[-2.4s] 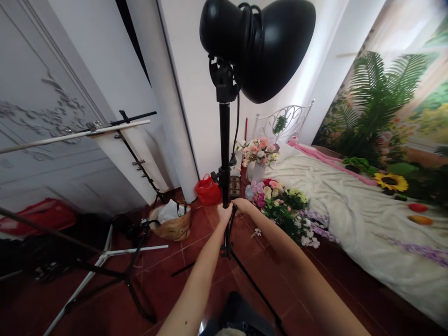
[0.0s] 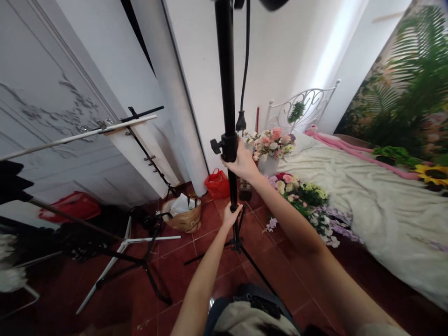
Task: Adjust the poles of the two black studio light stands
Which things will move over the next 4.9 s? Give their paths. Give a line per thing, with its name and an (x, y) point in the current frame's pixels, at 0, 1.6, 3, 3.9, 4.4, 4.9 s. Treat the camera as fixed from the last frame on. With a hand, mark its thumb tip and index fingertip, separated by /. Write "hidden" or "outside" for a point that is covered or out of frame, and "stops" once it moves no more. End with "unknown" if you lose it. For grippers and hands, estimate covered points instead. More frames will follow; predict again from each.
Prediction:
black light stand with dome reflector lamp: (230, 147) (233, 197) (234, 198) (233, 198) (234, 198) (237, 198)
left hand: (242, 206)/(239, 207) (242, 207)/(240, 208) (241, 205)/(241, 206) (241, 206)/(241, 206) (240, 207)/(238, 205) (252, 299)/(251, 300)
right hand: (222, 160)/(230, 139) (238, 207)/(238, 201) (241, 202)/(242, 205) (244, 207)/(242, 207) (245, 207)/(243, 214) (279, 328)/(273, 326)

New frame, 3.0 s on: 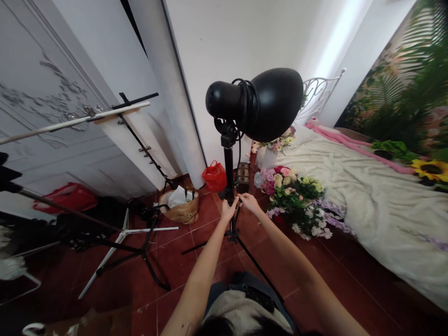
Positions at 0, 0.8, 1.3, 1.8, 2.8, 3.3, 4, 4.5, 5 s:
left hand: (238, 198)/(238, 199) (238, 199)/(237, 199) (237, 200)/(235, 198) (246, 286)/(245, 287) unknown
right hand: (238, 195)/(238, 198) (241, 199)/(239, 199) (242, 200)/(239, 207) (271, 313)/(265, 311) unknown

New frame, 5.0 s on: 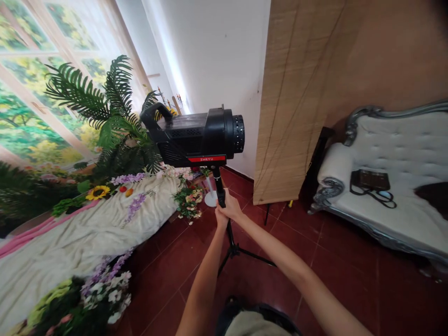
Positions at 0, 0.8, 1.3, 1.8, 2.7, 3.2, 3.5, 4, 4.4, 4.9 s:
black light stand with ZHEYU studio light: (221, 194) (217, 177) (218, 178) (220, 181) stops
left hand: (228, 204)/(226, 206) (231, 201)/(230, 207) (231, 202)/(230, 207) (231, 200)/(230, 207) (232, 201)/(230, 207) (231, 201)/(229, 208) (232, 201)/(230, 207) (231, 202)/(231, 205) (230, 237)/(230, 236) outside
right hand: (219, 203)/(221, 193) (213, 182)/(214, 169) (213, 185)/(214, 170) (239, 225)/(235, 216) (236, 211)/(237, 220) (236, 214)/(239, 217) (235, 214)/(236, 216) (237, 210)/(236, 220) (242, 268)/(243, 277) outside

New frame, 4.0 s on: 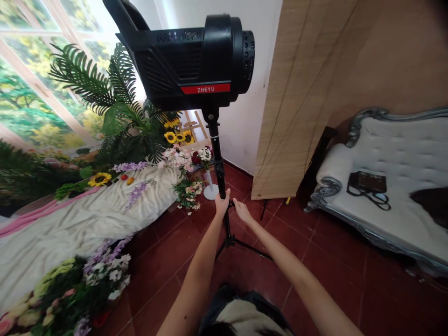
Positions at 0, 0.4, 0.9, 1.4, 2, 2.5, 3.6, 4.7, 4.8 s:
left hand: (230, 191)/(229, 194) (226, 223)/(227, 223) outside outside unknown
right hand: (234, 199)/(233, 208) (235, 252)/(236, 260) outside outside unknown

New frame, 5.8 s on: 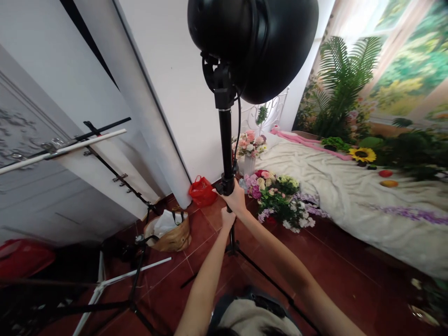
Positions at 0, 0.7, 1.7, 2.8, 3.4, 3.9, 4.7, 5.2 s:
black light stand with dome reflector lamp: (228, 183) (229, 183) (226, 182) (227, 186) (229, 184) (232, 183) (247, 226) hidden
left hand: (236, 208)/(235, 212) (237, 207)/(236, 212) (239, 207)/(236, 211) (238, 208)/(237, 212) (238, 210)/(236, 213) (238, 211)/(236, 213) (295, 282)/(283, 271) unknown
right hand: (219, 191)/(225, 181) (245, 213)/(239, 209) (234, 207)/(236, 203) (240, 208)/(238, 211) unknown

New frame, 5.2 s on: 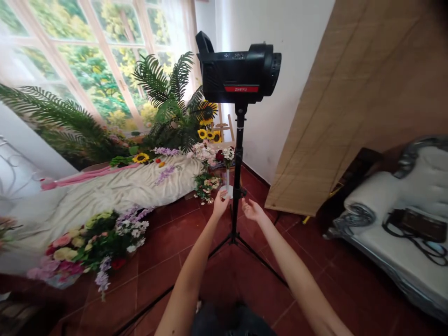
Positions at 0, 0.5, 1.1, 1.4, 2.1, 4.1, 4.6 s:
black light stand with ZHEYU studio light: (239, 156) (238, 158) (239, 157) (239, 159) (238, 156) (235, 171) (236, 174)
left hand: (230, 197)/(226, 191) (244, 180)/(241, 180) stops
right hand: (248, 200)/(243, 200) (244, 189)/(244, 190) (242, 192)/(245, 193) (244, 187)/(241, 194) (231, 160)/(242, 147) (235, 185)/(240, 177) (243, 190)/(247, 185)

